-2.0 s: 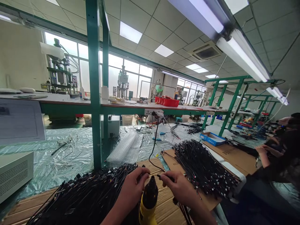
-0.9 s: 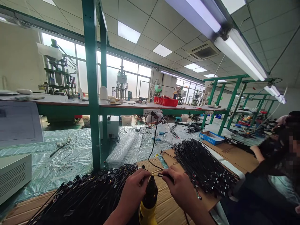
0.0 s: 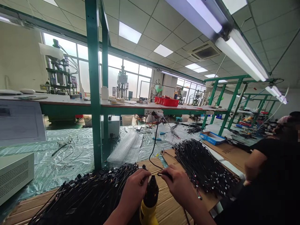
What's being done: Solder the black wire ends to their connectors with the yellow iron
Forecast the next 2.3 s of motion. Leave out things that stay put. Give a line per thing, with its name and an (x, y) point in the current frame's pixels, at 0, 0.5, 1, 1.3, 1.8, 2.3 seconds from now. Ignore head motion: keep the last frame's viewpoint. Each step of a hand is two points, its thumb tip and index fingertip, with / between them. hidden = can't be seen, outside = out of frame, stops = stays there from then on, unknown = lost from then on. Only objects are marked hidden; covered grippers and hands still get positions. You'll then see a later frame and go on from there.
left hand: (149, 178)/(155, 180) (149, 177)/(154, 179) (151, 174)/(154, 174) (153, 174)/(154, 176) stops
right hand: (164, 176)/(161, 177) (163, 176)/(160, 177) (164, 175)/(163, 179) (165, 179)/(164, 187) stops

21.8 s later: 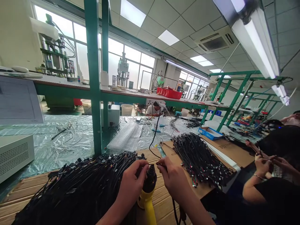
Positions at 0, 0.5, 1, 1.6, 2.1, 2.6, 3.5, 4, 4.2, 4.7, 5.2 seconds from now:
right hand: (161, 167)/(159, 165) (160, 165)/(158, 166) (161, 165)/(159, 167) (160, 166)/(159, 168) (161, 167)/(159, 168) (160, 167)/(158, 168) (181, 187)/(178, 180) outside/(192, 219) (190, 217)/(182, 214) (171, 190)/(168, 198) (163, 174)/(162, 180)

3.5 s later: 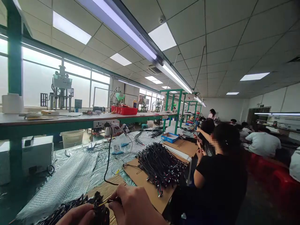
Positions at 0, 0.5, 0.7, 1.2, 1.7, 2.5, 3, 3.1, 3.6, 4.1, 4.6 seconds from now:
right hand: (112, 208)/(111, 203) outside outside (102, 219)/outside (102, 206)/(102, 213) (100, 197)/(100, 204) (99, 199)/(99, 206) stops

